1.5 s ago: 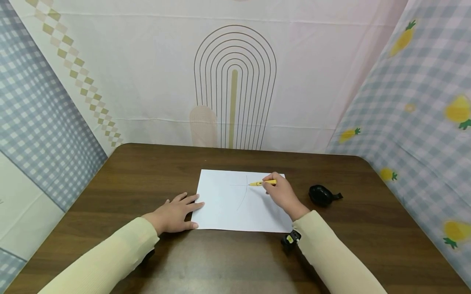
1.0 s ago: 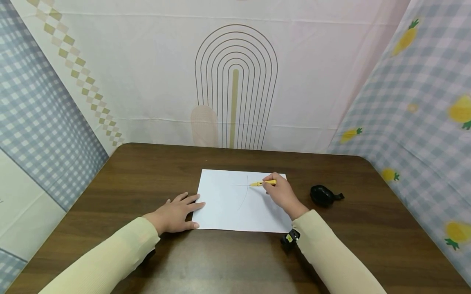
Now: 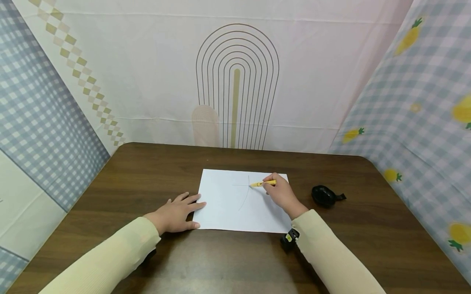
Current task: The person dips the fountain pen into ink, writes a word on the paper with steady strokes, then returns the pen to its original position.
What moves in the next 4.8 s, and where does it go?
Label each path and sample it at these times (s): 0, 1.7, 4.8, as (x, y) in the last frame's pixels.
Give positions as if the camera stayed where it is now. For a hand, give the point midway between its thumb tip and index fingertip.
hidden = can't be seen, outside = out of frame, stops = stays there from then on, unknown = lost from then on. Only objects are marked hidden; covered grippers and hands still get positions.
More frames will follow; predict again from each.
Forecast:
yellow fountain pen: hidden (267, 188) (278, 200)

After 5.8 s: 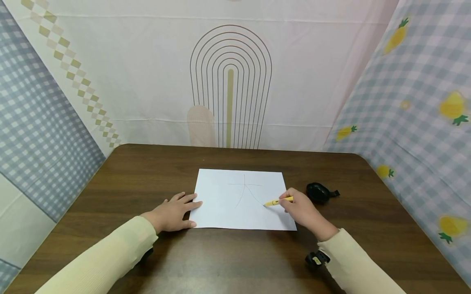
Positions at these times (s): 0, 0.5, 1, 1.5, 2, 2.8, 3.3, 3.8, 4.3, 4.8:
yellow fountain pen: (279, 202) (280, 203) (282, 204) (285, 196) (293, 188) (309, 183) (314, 183) (320, 185) (325, 186) (332, 188)
right hand: (281, 200) (283, 201) (285, 202) (288, 195) (295, 188) (310, 182) (316, 182) (322, 184) (327, 185) (334, 187)

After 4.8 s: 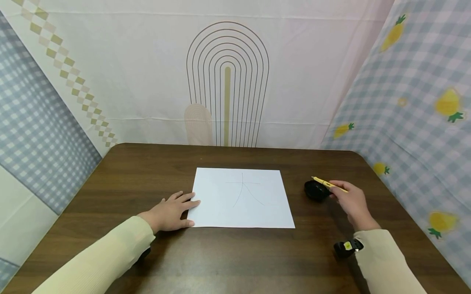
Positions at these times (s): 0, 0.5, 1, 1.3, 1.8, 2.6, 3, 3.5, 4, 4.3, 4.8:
yellow fountain pen: (330, 185) (334, 186) (339, 189) (342, 192) (343, 193) (339, 197) (337, 198) stops
right hand: (331, 184) (336, 186) (341, 191) (344, 193) (345, 195) (342, 199) (340, 200) stops

